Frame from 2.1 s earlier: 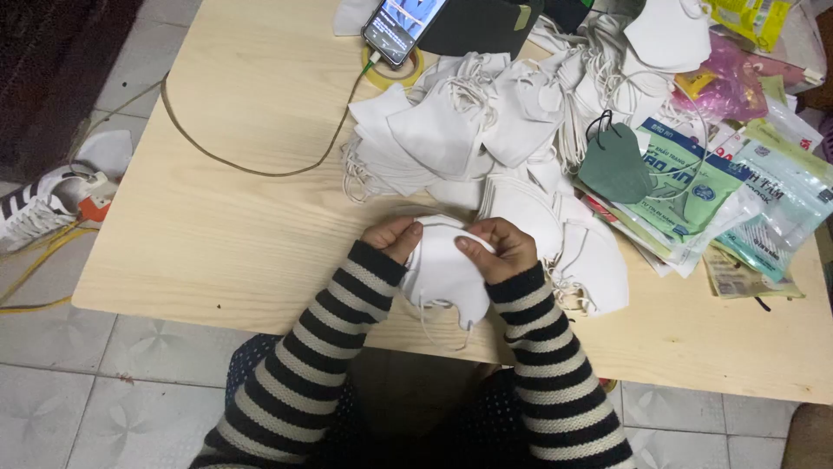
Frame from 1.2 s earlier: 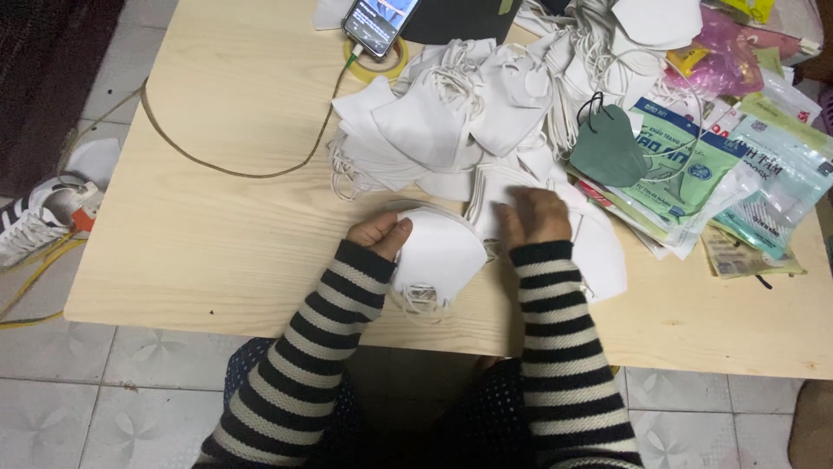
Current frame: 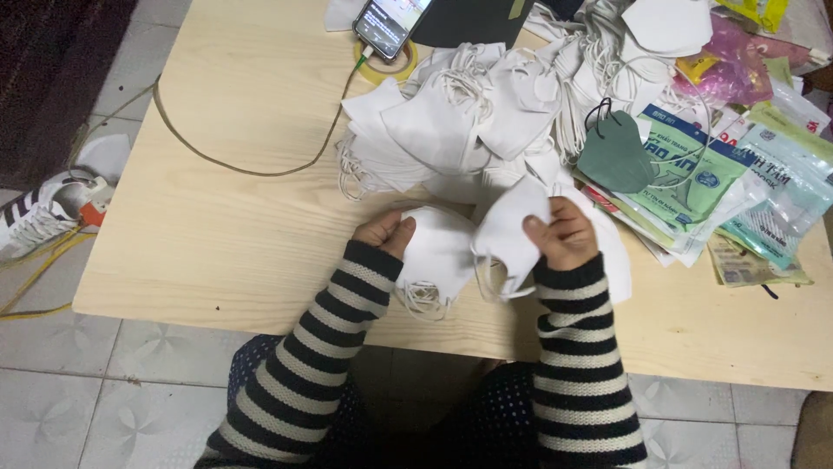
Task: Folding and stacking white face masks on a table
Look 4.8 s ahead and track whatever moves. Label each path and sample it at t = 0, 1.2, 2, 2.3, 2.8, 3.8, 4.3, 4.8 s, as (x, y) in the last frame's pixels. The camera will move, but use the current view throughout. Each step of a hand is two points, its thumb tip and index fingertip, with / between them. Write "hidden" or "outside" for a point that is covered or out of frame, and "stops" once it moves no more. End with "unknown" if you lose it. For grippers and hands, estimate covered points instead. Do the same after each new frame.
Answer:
stack of white face masks: (435, 253) (440, 250) (440, 251) (438, 251) (425, 252) (442, 268) (444, 262) (444, 259)
white face mask: (512, 233) (443, 247) hidden hidden hidden hidden hidden hidden
white face mask: hidden (513, 201) (513, 201) (512, 207) (481, 250) (455, 272) (451, 263) hidden
left hand: (412, 215)/(423, 218) (414, 214)/(424, 211) (418, 216)/(425, 214) (414, 216)/(421, 214) (412, 229)/(418, 229) (436, 238)/(442, 227) (426, 232)/(428, 229) (428, 225)/(428, 221)
right hand: (524, 219)/(537, 207) (493, 219)/(491, 218) (513, 217)/(537, 194) (520, 210)/(530, 208) (492, 223)/(496, 212) (446, 261)/(458, 254) (466, 243)/(477, 234) (508, 219)/(532, 196)

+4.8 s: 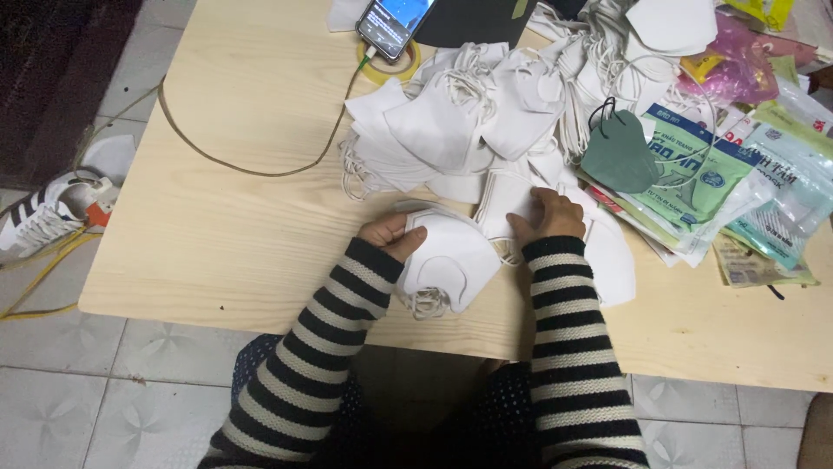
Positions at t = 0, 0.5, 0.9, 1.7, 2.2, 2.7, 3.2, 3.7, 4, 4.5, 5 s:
white face mask: (510, 199) (510, 199) (514, 202) (522, 210) (452, 261) (448, 260) hidden hidden hidden hidden hidden
left hand: (431, 224)/(432, 220) (419, 236)/(418, 231) (432, 225)/(433, 224) (418, 226)/(419, 227) (426, 226)/(431, 221) (441, 237)/(441, 223) (414, 212)/(418, 207) (421, 218)/(422, 214) (420, 217)/(423, 214) (419, 216)/(423, 215) (414, 213)/(420, 210)
right hand: (512, 218)/(536, 195) (511, 217)/(530, 201) (509, 218)/(539, 194) (565, 189)/(572, 186) (456, 235)/(466, 232) (455, 232)/(465, 232) (515, 210)/(530, 202) (515, 218)/(538, 192) (514, 217)/(538, 190) (515, 216)/(533, 201) (549, 199)/(565, 198)

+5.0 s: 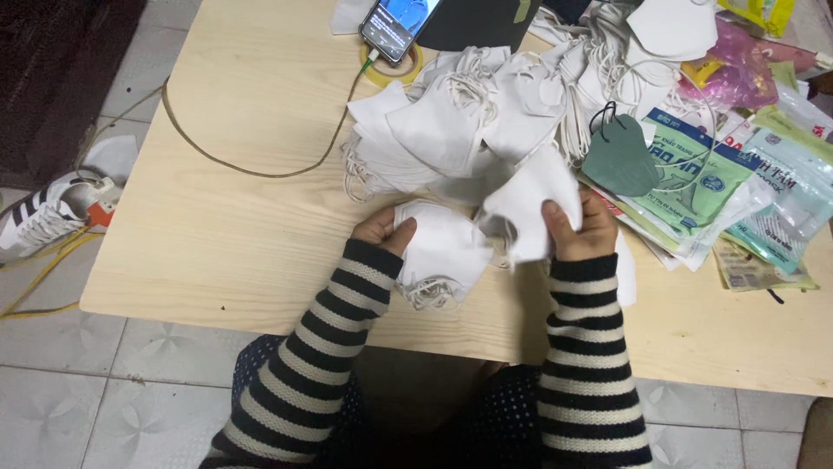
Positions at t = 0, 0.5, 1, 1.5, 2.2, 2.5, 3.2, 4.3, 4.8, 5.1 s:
white face mask: (530, 205) (460, 254) (457, 259) hidden hidden hidden hidden hidden hidden hidden
white face mask: hidden (513, 202) (513, 202) (513, 202) (513, 202) (513, 202) (505, 209) (453, 259) stops
left hand: (415, 214)/(421, 212) (425, 224)/(431, 217) (442, 243)/(442, 228) (432, 235)/(437, 216) (429, 232)/(429, 218) (426, 227)/(428, 216) (427, 228)/(427, 218) (425, 228)/(426, 218) (427, 229)/(429, 218) (422, 222)/(429, 219)
right hand: (550, 201)/(566, 201) (461, 242)/(472, 241) (457, 246)/(468, 245) (504, 224)/(508, 218) (529, 205)/(540, 191) (539, 200)/(540, 194) (529, 205)/(541, 200) (471, 232)/(480, 228) (463, 234)/(476, 230) (463, 235)/(476, 229)

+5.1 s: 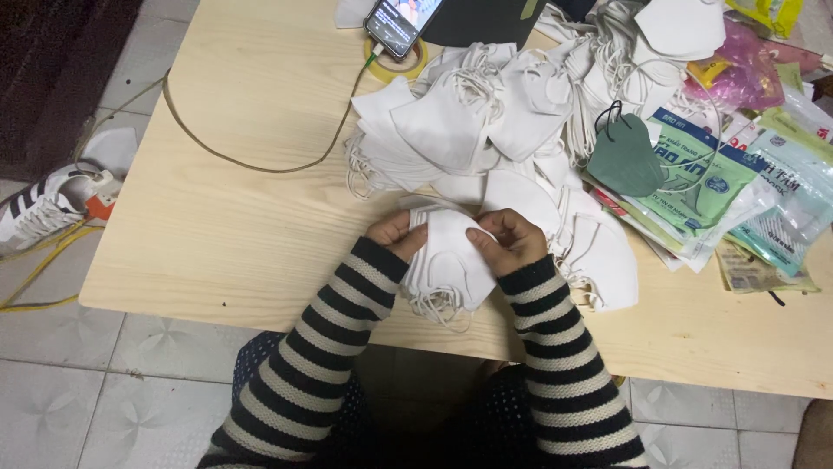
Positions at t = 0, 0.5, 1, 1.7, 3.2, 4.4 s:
white face mask: (523, 197) (523, 197) (523, 197) (502, 246) (469, 257) hidden
white face mask: (608, 262) (608, 262) (608, 262) (608, 262) (604, 259) (481, 267)
left hand: (425, 219)/(433, 215) (440, 227)/(438, 225) (440, 226)/(438, 223) (435, 220)/(433, 214) (439, 229)/(437, 219) (433, 229)/(436, 221)
right hand: (466, 232)/(479, 227) (487, 208)/(500, 206) (515, 217)/(548, 180) (535, 217)/(541, 214) (601, 255)/(636, 247) (496, 241)/(506, 226)

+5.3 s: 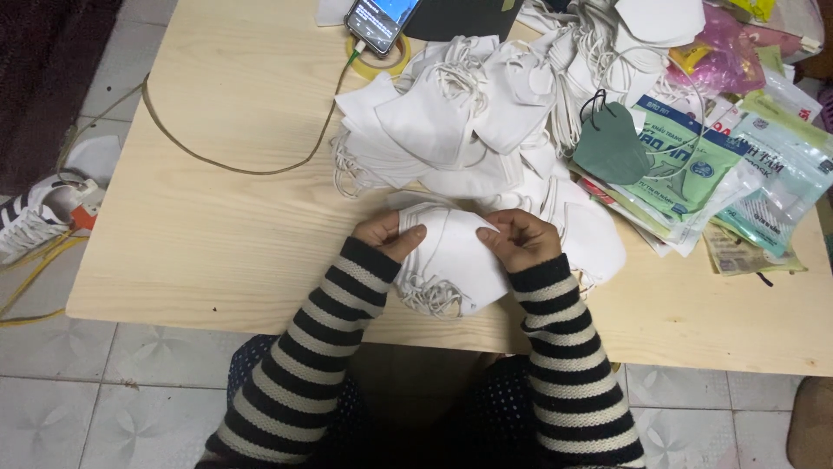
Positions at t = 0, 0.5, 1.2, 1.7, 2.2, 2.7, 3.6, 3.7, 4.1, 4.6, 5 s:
stack of white face masks: (442, 255) (444, 267) (453, 266) (456, 263) (418, 222) (408, 214) (430, 253) stops
white face mask: (467, 258) (467, 275) (464, 269) hidden hidden hidden hidden hidden hidden hidden hidden
small bunch of white face masks: (590, 241) (590, 241) (590, 241) (590, 241) (590, 241) (590, 241) (584, 238) (584, 239) (551, 249) (434, 249) (436, 252)
left hand: (433, 225)/(434, 220) (437, 235)/(437, 230) (450, 258)/(450, 224) (439, 253)/(435, 220) (355, 210)/(347, 192) (367, 214)/(340, 204) (416, 225)/(411, 177) (411, 225)/(415, 181) (413, 230)/(419, 217) (414, 211)/(420, 216) (407, 217)/(407, 217)
right hand: (479, 233)/(487, 221) (469, 246)/(476, 233) (464, 241)/(473, 230) (464, 264)/(472, 232) (582, 237)/(605, 220) (574, 237)/(604, 226) (584, 235)/(603, 222) (589, 234)/(609, 220) (564, 236)/(589, 211) (445, 231)/(454, 207) (451, 229)/(462, 212)

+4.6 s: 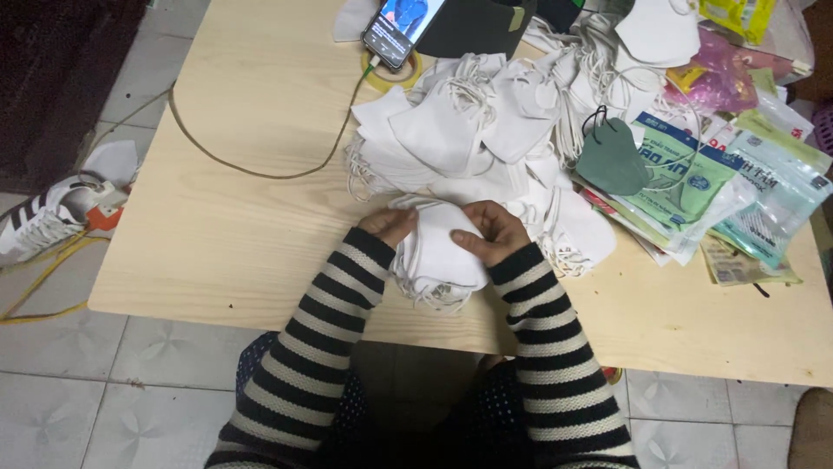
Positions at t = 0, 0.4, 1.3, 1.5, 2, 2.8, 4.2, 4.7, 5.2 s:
stack of white face masks: (431, 258) (431, 258) (431, 258) (431, 258) (431, 258) (441, 242) (501, 201) stops
small bunch of white face masks: (444, 246) (445, 250) (451, 248) (447, 249) (448, 250) (391, 202) (411, 210) (418, 217) (418, 213)
left hand: (423, 213)/(428, 219) (415, 220)/(415, 220) (425, 218)/(420, 211) (422, 214)/(420, 213) (426, 221)/(433, 209) (338, 189)/(330, 176) (371, 192)/(379, 188) (389, 199)/(398, 196) (398, 202)/(406, 199)
right hand: (452, 234)/(461, 212) (457, 232)/(468, 215) (475, 229)/(485, 221) (471, 231)/(478, 223) (471, 228)/(479, 223) (480, 206)/(487, 203) (515, 216)/(535, 174) (517, 210)/(525, 176) (521, 207)/(525, 203)

